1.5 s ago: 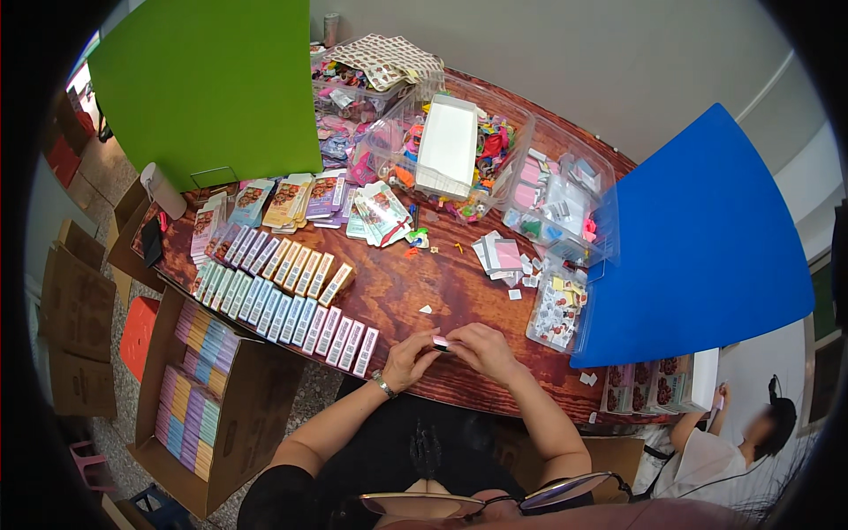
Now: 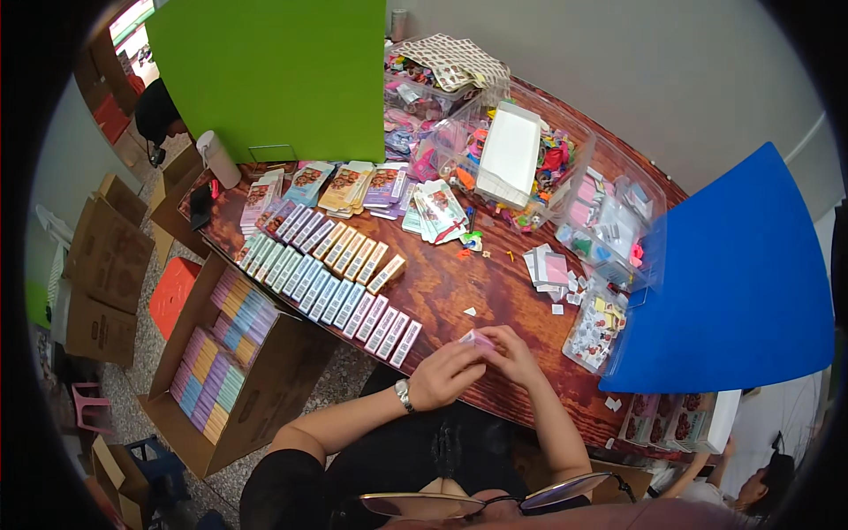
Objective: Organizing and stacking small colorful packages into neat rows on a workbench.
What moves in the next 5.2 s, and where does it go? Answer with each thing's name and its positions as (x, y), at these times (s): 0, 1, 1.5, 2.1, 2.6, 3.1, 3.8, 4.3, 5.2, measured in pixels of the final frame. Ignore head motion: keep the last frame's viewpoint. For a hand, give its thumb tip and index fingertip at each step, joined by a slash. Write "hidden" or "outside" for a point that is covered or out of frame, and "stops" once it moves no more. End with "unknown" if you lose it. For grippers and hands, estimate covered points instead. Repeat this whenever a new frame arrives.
small pink box: (477, 342) (432, 340) (412, 338) (424, 347) (418, 340) (449, 322) (446, 338) hidden hidden
white cardboard tray: (510, 152) (503, 153) (553, 147) (513, 353) stops
row of pink boxes: (384, 329) (384, 329) (384, 329) (384, 329) (389, 329) (411, 329) (415, 340) (524, 300) (508, 292)
left hand: (472, 374)/(480, 365) (411, 381)/(415, 367) (420, 379)/(424, 366) (406, 363)/(409, 348) (364, 348)/(346, 329) (382, 355)/(370, 331) (394, 358)/(381, 325) (501, 339)/(482, 293) (483, 313)/(464, 296)
right hand: (479, 350)/(477, 331) (520, 182)/(522, 180) (598, 188)/(600, 163) (535, 359)/(535, 341) (423, 346)/(430, 328) (443, 351)/(453, 327) (443, 359)/(458, 324) (545, 289)/(545, 277) (533, 287)/(542, 267)

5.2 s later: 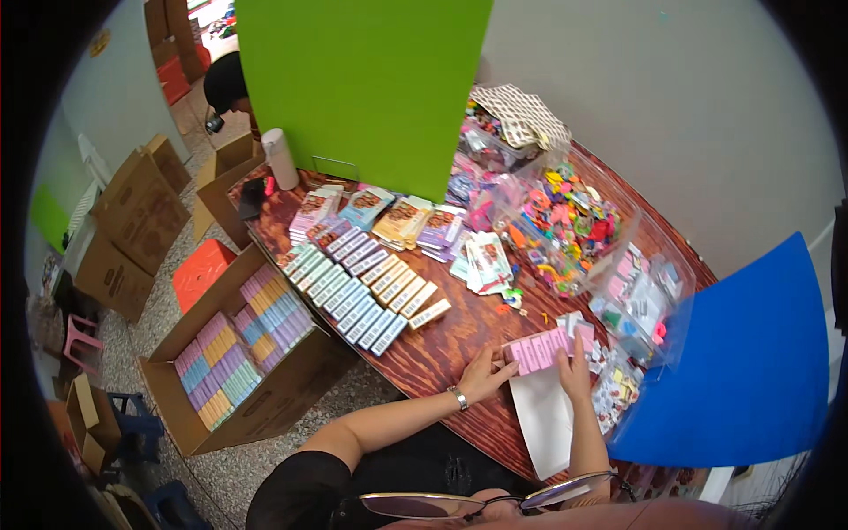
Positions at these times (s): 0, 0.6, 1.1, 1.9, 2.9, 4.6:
row of orange boxes: (404, 290) (412, 293) (454, 318) (441, 369) (553, 400) (541, 375)
left hand: (512, 365)/(497, 345) (392, 278)/(380, 271) (429, 328)/(419, 293) (421, 389)/(408, 356) (512, 433)/(516, 396) (509, 312)/(518, 315)
right hand: (563, 348)/(574, 330) (433, 310)/(433, 309) (479, 347)/(487, 333) (441, 390)/(476, 361) (575, 401)/(583, 383) (578, 377)/(569, 363)

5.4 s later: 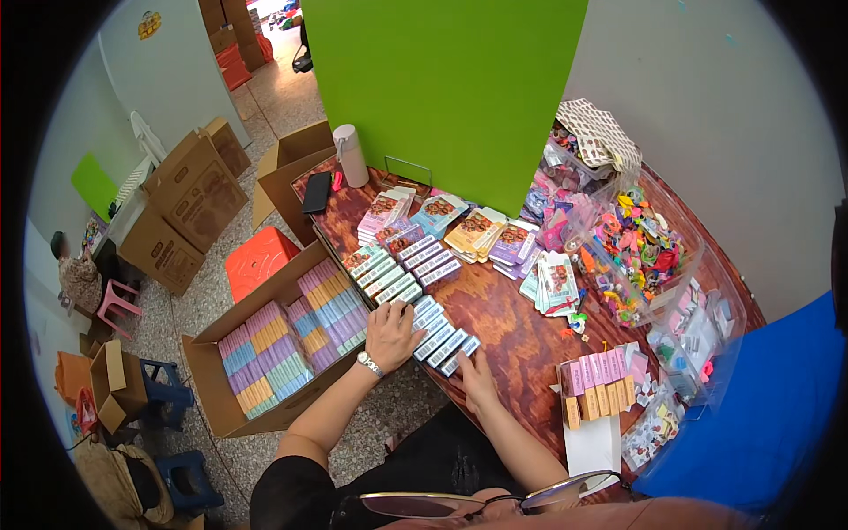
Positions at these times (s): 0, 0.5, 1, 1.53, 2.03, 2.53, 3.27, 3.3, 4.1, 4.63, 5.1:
white cardboard tray: (592, 444) (592, 444) (592, 444) (592, 444) (592, 444) (592, 444) (592, 444) (592, 444) (592, 444) (572, 451) (559, 431)
row of blue boxes: (441, 337) (480, 359) (485, 363) (588, 456) (619, 440) (615, 432) (599, 431) (601, 431) (600, 430) (589, 410) (571, 384)
left hand: (422, 332)/(412, 308) (448, 375)/(445, 341) (460, 388)/(455, 355) (533, 484)/(557, 479) (559, 483)/(585, 469) (560, 476)/(584, 461) (562, 463)/(572, 445) (563, 462)/(573, 443) (562, 448)/(565, 437) (560, 435)/(557, 421) (543, 415)/(540, 400)
right hand: (459, 352)/(467, 339) (509, 377)/(520, 356) (512, 378)/(522, 359) (627, 462)/(624, 439) (646, 441)/(646, 429) (643, 433)/(643, 421) (620, 427)/(630, 415) (622, 427)/(630, 415) (597, 436)/(629, 418) (587, 416)/(612, 396) (573, 394)/(595, 371)

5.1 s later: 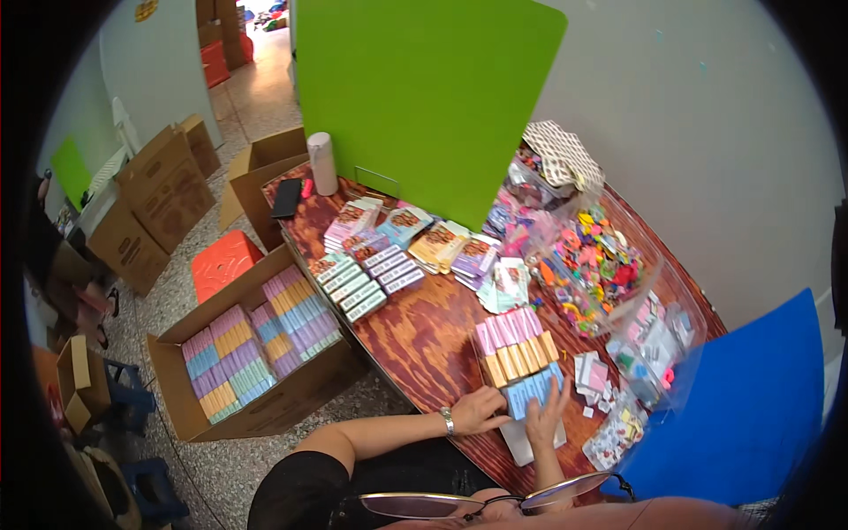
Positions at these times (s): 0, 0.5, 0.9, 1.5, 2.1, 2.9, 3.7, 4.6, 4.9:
white cardboard tray: (523, 435) (540, 438) stops
row of pink boxes: (509, 330) (509, 330) (509, 330) (509, 330) (509, 330) (509, 330) (509, 330) (506, 325) (483, 327)
row of orange boxes: (521, 359) (521, 359) (521, 359) (521, 359) (521, 359) (521, 359) (521, 359) (538, 351) (504, 369)
row of purple boxes: (387, 264) (387, 264) (391, 271) (426, 287) (409, 359) (543, 458) (544, 418) stops
left hand: (506, 421)/(502, 407) (434, 384)/(430, 377) (367, 240)/(352, 240) (392, 276)/(393, 263) (384, 378)/(375, 349) (476, 490)/(503, 451) (503, 466)/(511, 423) (529, 379)/(541, 354) (528, 353)/(539, 331)
right hand: (535, 401)/(556, 378) (444, 344)/(453, 313) (406, 287)/(412, 288) (442, 311)/(450, 300) (436, 367)/(450, 354) (559, 458)/(578, 437) (561, 411)/(567, 403) (549, 346)/(550, 334) (537, 352)/(538, 341)

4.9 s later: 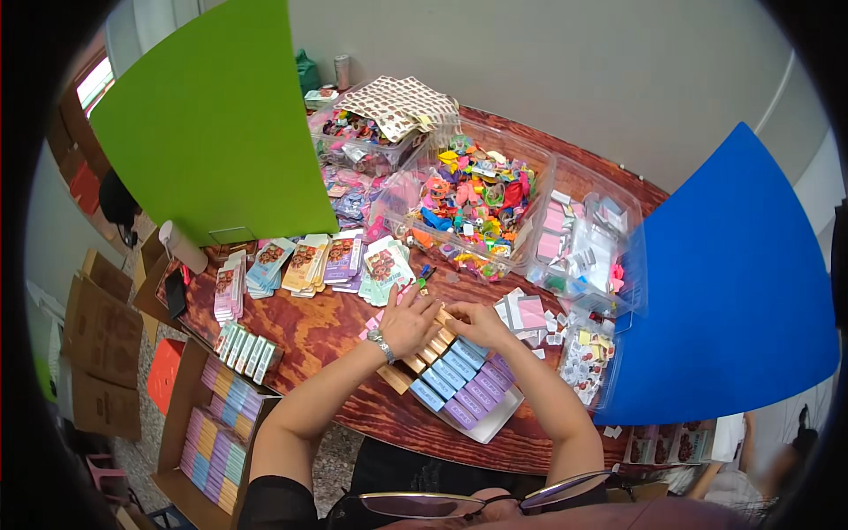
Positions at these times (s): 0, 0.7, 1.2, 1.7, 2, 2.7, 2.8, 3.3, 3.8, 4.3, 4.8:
bunch of mint green boxes: (258, 356) (258, 356) (258, 356) (276, 353) (275, 357) (576, 442) (580, 440) (571, 433) (578, 430) (569, 426) (566, 424)
bunch of mint green boxes: (233, 344) (233, 344) (238, 341) (247, 341) (251, 348) (538, 449) (543, 447) (535, 438) (548, 434) (534, 437) (531, 434)
left hand: (436, 329)/(437, 301) (438, 335)/(438, 304) (242, 345)/(233, 334) (235, 322)/(233, 334) (242, 346)/(243, 346) (495, 496)/(515, 461) (505, 492)/(525, 458) (500, 471)/(518, 445) (537, 460)/(567, 446) (530, 460)/(551, 446) (523, 471)/(555, 443)
right hand: (448, 323)/(447, 308) (447, 324)/(444, 311) (412, 343)/(402, 317) (282, 364)/(290, 353) (281, 362)/(287, 347) (586, 457)/(599, 435) (588, 451)/(598, 433) (572, 438)/(597, 416) (569, 435)/(594, 410) (559, 437)/(572, 412) (557, 437)/(585, 399)

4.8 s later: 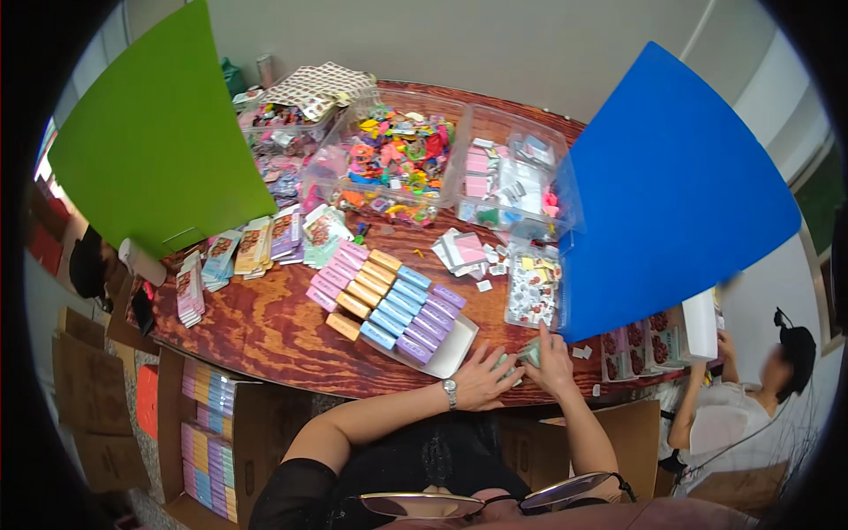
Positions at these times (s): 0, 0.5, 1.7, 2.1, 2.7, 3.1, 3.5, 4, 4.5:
bunch of mint green boxes: (533, 351) (556, 336) (489, 311) (486, 318) (473, 324) (471, 329) (464, 327) (456, 322) (464, 321)
left hand: (500, 405)/(523, 369) (498, 411)/(522, 369) (448, 343)/(448, 327) (451, 344)/(455, 319) (452, 343)/(459, 310) (453, 343)/(462, 312) (448, 341)/(461, 310) (449, 329)/(453, 296) (454, 308)/(457, 281)
right hand: (526, 366)/(544, 321) (552, 350)/(580, 305) (488, 331)/(502, 291) (485, 340)/(502, 301) (474, 345)/(478, 303) (474, 349)/(475, 310) (467, 345)/(466, 312) (452, 340)/(460, 274) (458, 335)/(466, 272)

